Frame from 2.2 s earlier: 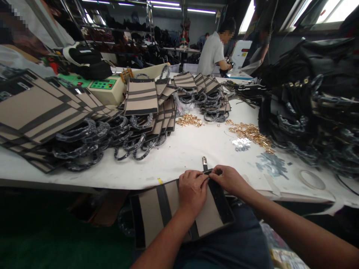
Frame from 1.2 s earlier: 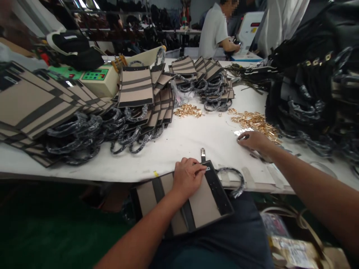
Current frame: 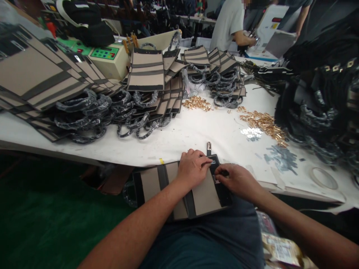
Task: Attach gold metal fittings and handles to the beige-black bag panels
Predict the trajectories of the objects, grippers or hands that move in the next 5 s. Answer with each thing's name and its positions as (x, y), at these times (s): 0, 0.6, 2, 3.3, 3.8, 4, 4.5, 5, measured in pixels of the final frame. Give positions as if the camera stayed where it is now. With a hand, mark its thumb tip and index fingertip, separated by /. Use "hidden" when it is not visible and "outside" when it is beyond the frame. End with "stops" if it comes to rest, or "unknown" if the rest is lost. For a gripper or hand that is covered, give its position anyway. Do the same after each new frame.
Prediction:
beige-black bag panel with handles: (181, 191) (184, 190) (186, 196) hidden (185, 194) stops
hand tool with wrapped grip: (223, 173) (234, 153) (223, 156) (217, 151) (212, 148) (214, 149) (225, 154) (225, 157)
left hand: (210, 164)/(212, 162) (210, 162)/(212, 161) (210, 160)/(201, 163) unknown
right hand: (218, 176)/(216, 177) (250, 130)/(250, 144) (230, 140)/(231, 156) (204, 144)/(211, 159) (220, 135)/(225, 152) (220, 138)/(224, 154) stops

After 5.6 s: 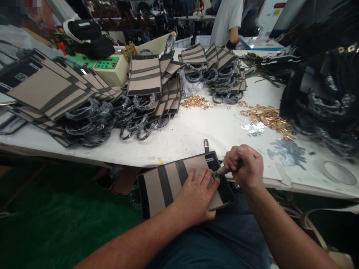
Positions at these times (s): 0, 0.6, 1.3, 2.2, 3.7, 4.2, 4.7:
beige-black bag panel with handles: (184, 187) (184, 187) (184, 186) (179, 190) hidden (242, 191) (217, 182)
hand tool with wrapped grip: (229, 167) (225, 169) (228, 167) (205, 186) hidden hidden (332, 218)
right hand: (238, 148)/(243, 162) (237, 148)/(240, 162) (244, 148)/(245, 161) (190, 180)/(198, 192) unknown

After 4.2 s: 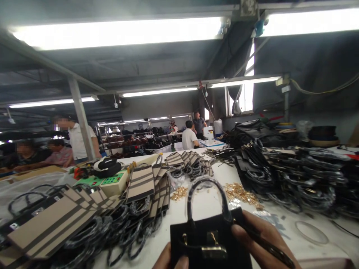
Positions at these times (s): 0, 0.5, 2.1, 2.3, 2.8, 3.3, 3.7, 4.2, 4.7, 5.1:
beige-black bag panel with handles: (209, 247) (204, 253) (212, 267) (213, 266) (209, 268) (202, 266) (209, 266) outside (210, 267) (208, 266)
hand tool with wrapped grip: (264, 243) (248, 250) (244, 261) (249, 266) hidden hidden hidden (226, 233) (213, 211) (200, 215)
right hand: (233, 230)/(233, 221) (225, 207)/(229, 229) (222, 227)/(229, 245) (223, 229)/(227, 243) (211, 247)/(209, 240) (206, 249)/(202, 247) (207, 232)/(206, 235) (222, 236)/(223, 230) (209, 202)/(213, 203) (196, 197)/(196, 198)

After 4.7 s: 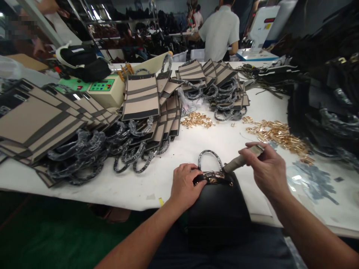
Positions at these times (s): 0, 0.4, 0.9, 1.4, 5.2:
beige-black bag panel with handles: (216, 203) (214, 203) (215, 205) (216, 207) outside
hand tool with wrapped grip: (242, 159) (216, 154) (212, 161) (208, 162) (244, 221)
left hand: (204, 181)/(204, 176) (205, 180)/(203, 177) (205, 179)/(204, 177) (205, 179)/(203, 177) (217, 252)/(207, 215)
right hand: (243, 148)/(244, 148) (217, 133)/(214, 133) (207, 142)/(208, 140) (201, 143)/(202, 142) (248, 241)/(228, 229)

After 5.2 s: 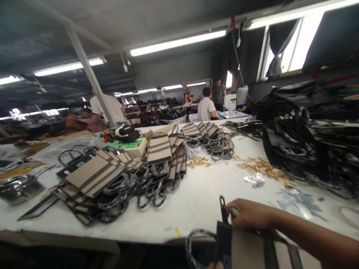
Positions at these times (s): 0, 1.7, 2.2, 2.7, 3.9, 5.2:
beige-black bag panel with handles: (264, 253) hidden hidden hidden (274, 251) (228, 247)
hand tool with wrapped grip: (234, 214) hidden hidden hidden (222, 217) hidden

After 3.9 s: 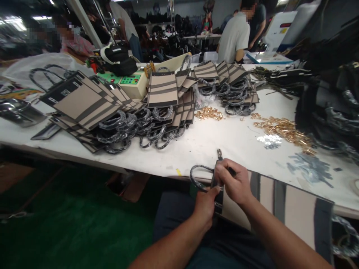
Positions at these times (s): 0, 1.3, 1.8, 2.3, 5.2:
beige-black bag panel with handles: (272, 205) (222, 192) (234, 193) (248, 195) hidden
hand tool with wrapped grip: (229, 173) hidden hidden hidden (281, 160)
left hand: (221, 186)/(221, 188) (215, 195)/(218, 199) unknown

